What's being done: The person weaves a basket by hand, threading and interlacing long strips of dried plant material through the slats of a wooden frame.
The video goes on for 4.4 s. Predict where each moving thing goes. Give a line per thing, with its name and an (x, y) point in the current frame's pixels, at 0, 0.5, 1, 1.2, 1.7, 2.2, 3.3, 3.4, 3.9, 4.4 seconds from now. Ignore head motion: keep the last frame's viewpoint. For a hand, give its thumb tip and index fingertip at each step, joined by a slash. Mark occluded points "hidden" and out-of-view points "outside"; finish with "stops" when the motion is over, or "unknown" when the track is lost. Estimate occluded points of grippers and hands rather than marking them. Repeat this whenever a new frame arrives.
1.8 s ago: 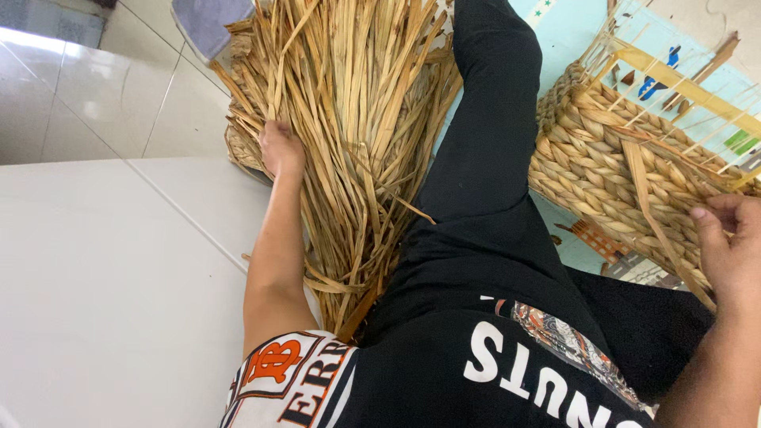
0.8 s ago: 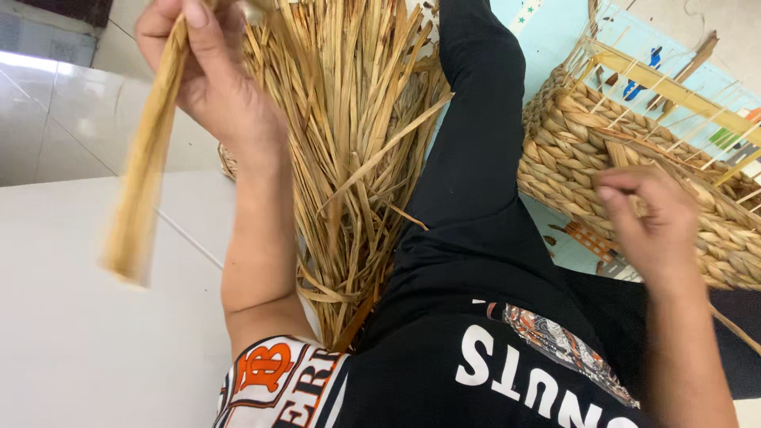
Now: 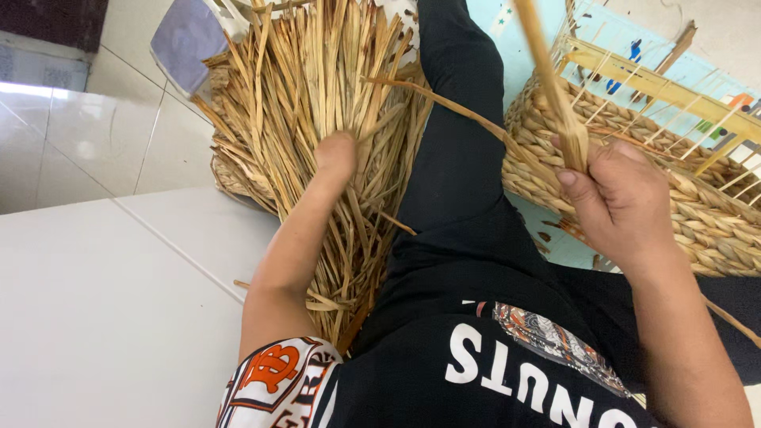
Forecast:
woven basket with yellow frame: (642, 155) (642, 155) (642, 155) (642, 155) (642, 155) (642, 155) outside outside outside outside
pale thick dried plant strip: (568, 125) (504, 158) (710, 203) (755, 229) outside outside outside outside (760, 274) (742, 294)
thin brown dried plant strip: (725, 316) (725, 316) (725, 316) (725, 316) (725, 316) outside outside outside outside outside
left hand: (349, 141)/(346, 134) (412, 128)/(381, 60) (534, 162)/(559, 141) (596, 154)/(609, 142) (604, 197)/(613, 184) (601, 149)/(600, 141) (609, 122)/(667, 107) (599, 137)/(623, 130) (595, 134)/(604, 132) (602, 148)/(602, 139)
right hand: (563, 172)/(562, 146) (545, 190)/(534, 163) outside outside (639, 208)/(643, 188) (638, 181)/(642, 179) (611, 200)/(625, 195) (612, 202)/(619, 196) (629, 193)/(635, 183) (629, 145)/(627, 132)

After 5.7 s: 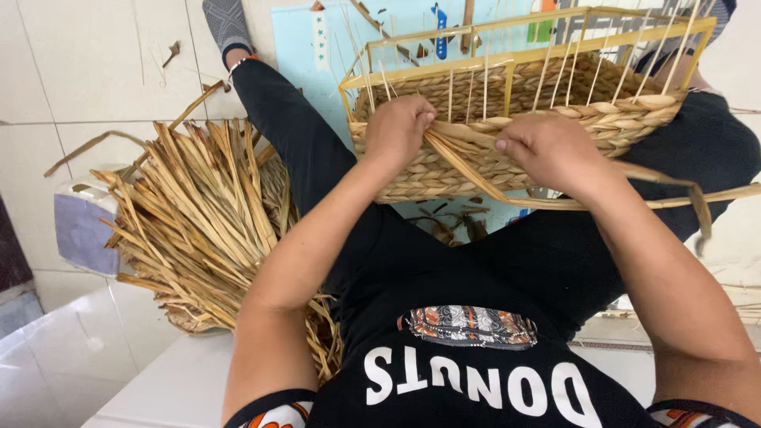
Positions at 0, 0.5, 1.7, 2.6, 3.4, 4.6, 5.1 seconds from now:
pale thick dried plant strip: (559, 204) (599, 167) (615, 138) (619, 145) (622, 138) (541, 208) (615, 213)
thin brown dried plant strip: (636, 172) (625, 142) (615, 185) (618, 190) (622, 128) (639, 157) (643, 145)
left hand: (433, 118)/(431, 118) (436, 119)/(442, 113) (447, 117)/(446, 117) (448, 137)/(455, 131) (463, 122)/(457, 114) (464, 124)/(463, 124) (471, 117)/(476, 107)
right hand: (499, 140)/(506, 142) (469, 142)/(476, 131) (473, 124)/(474, 118) (471, 162)/(477, 154) (479, 144)/(478, 137) (484, 136)/(484, 123) (496, 166)/(511, 155)

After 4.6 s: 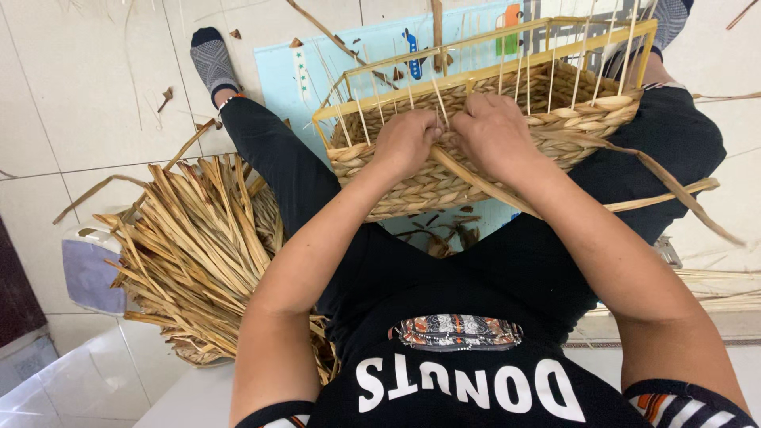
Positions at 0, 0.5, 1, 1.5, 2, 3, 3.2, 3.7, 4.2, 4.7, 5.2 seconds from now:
pale thick dried plant strip: (523, 204) (595, 203) (578, 46) (533, 50) (575, 56) (593, 100) (581, 15) (618, 118) (508, 240) (527, 237) (522, 239)
thin brown dried plant strip: (606, 145) (607, 133) (618, 126) (630, 119) hidden hidden (513, 105) (553, 77) (554, 68) (447, 48) (413, 67)
left hand: (438, 130)/(437, 131) (442, 123)/(445, 113) (454, 125)/(447, 122) (452, 127)/(450, 125) (451, 126)/(453, 124) (460, 143)/(459, 137) (466, 125)/(462, 120) (464, 123)/(461, 121) (463, 119)/(460, 108) (450, 120)/(449, 116) (456, 123)/(467, 117)
right hand: (457, 140)/(456, 127) (473, 168)/(486, 155) (471, 136)/(479, 131) (473, 129)/(465, 137) (502, 125)/(502, 120) (499, 169)/(501, 160) (524, 105)/(543, 105) (538, 135)/(542, 131) (536, 179)/(527, 170) (467, 92)/(472, 90) (478, 111)/(475, 103)

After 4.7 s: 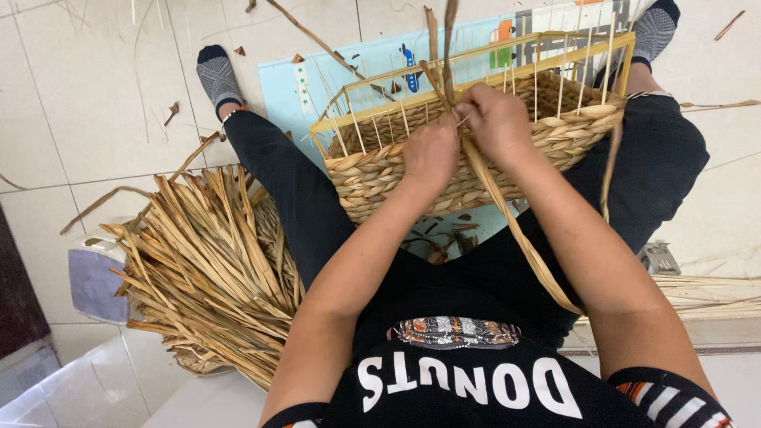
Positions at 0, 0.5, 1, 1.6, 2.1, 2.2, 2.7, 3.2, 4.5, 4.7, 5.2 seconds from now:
woven basket with yellow frame: (470, 125) (473, 127) (469, 121) (459, 127) (439, 138) (440, 138) (441, 134) (442, 140) (439, 139) (435, 144) (433, 145)
pale thick dried plant strip: (523, 244) (518, 246) (505, 247) (495, 237) (492, 248) (507, 242) (534, 231) (558, 151) (539, 163) (568, 132) (592, 117)
thin brown dried plant strip: (442, 65) (411, 83) (418, 65) (504, 91) (596, 117) (570, 127) (571, 139) hidden hidden hidden hidden
left hand: (447, 133)/(446, 129) (452, 135)/(463, 129) (461, 119)/(454, 126) (439, 132)/(432, 137) (417, 141)/(405, 149) (417, 138)/(406, 144) (412, 146)/(411, 137) (432, 154)/(440, 147) (437, 140)/(429, 141) (441, 141)/(445, 135) (446, 151)/(450, 146)
right hand: (462, 105)/(467, 104) (473, 124)/(470, 116) (485, 125)/(499, 113) (482, 123)/(488, 120) (671, 107)/(615, 125) (638, 112)/(595, 136) (467, 150)/(474, 143) (465, 157)/(464, 144) (591, 157)/(591, 148) (629, 123)/(636, 113) (505, 191)/(483, 166)

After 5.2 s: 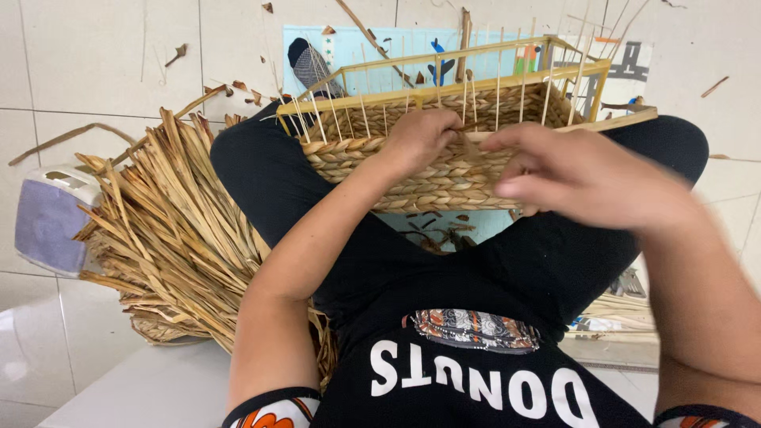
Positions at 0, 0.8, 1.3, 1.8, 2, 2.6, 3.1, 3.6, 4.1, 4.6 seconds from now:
pale thick dried plant strip: (594, 126) (531, 177) (531, 164) (534, 129) (583, 74) (592, 123) (577, 132) (631, 114) (632, 132) (585, 135)
thin brown dried plant strip: hidden (697, 105) (654, 148) (691, 83) hidden hidden hidden (665, 154) (539, 178) (656, 69)
left hand: (455, 136)/(458, 132) (464, 128)/(463, 126) (461, 131)/(454, 122) (480, 143)/(479, 134) (472, 132)/(467, 130) (479, 132)/(483, 125) (476, 126)/(470, 121) (490, 136)/(490, 135) (483, 131)/(485, 128) (497, 127)/(489, 138)
right hand: (520, 172)/(500, 146) (562, 113)/(558, 97) (495, 149)/(504, 146) (543, 138)/(578, 113) (507, 147)/(516, 140) (503, 150)/(502, 145) (526, 150)/(534, 146) (519, 145)/(530, 131) (495, 146)/(504, 143) (548, 138)/(556, 129)

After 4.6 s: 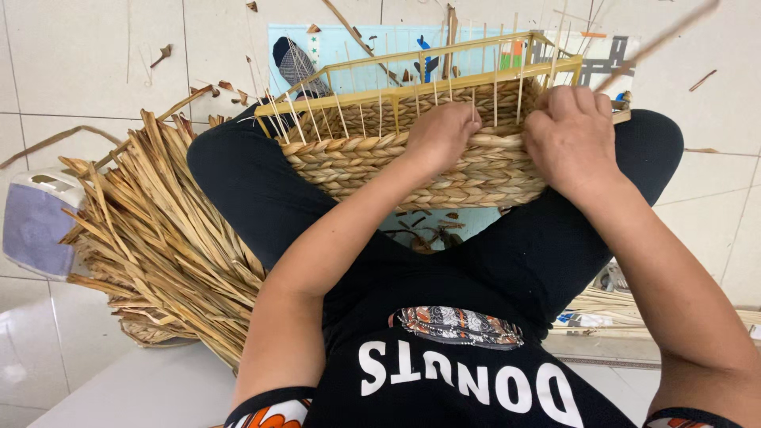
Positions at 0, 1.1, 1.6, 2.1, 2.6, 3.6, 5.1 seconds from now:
woven basket with yellow frame: (419, 125) (443, 114) (436, 121) (436, 121) (436, 121) (436, 121) (420, 127)
pale thick dried plant strip: (559, 128) (483, 225) (390, 252) (390, 252) (390, 252) (390, 252) (496, 167)
thin brown dried plant strip: (630, 62) (525, 194) (504, 166) (504, 166) (504, 166) (504, 166) (647, 179)
golden dried plant strip: hidden hidden hidden hidden (100, 258) (522, 160) (624, 161)
left hand: (479, 122)/(472, 134) (480, 102)/(476, 90) (129, 264)/(133, 266) (170, 274)/(165, 273) (113, 258)/(117, 266) (372, 159)/(378, 148) (475, 122)/(479, 102)
right hand: (528, 133)/(536, 124) (587, 252)/(588, 219) (545, 230)/(544, 199) (504, 248)/(494, 211) (490, 242)/(484, 207) (678, 180)/(648, 181) (502, 178)/(515, 162)

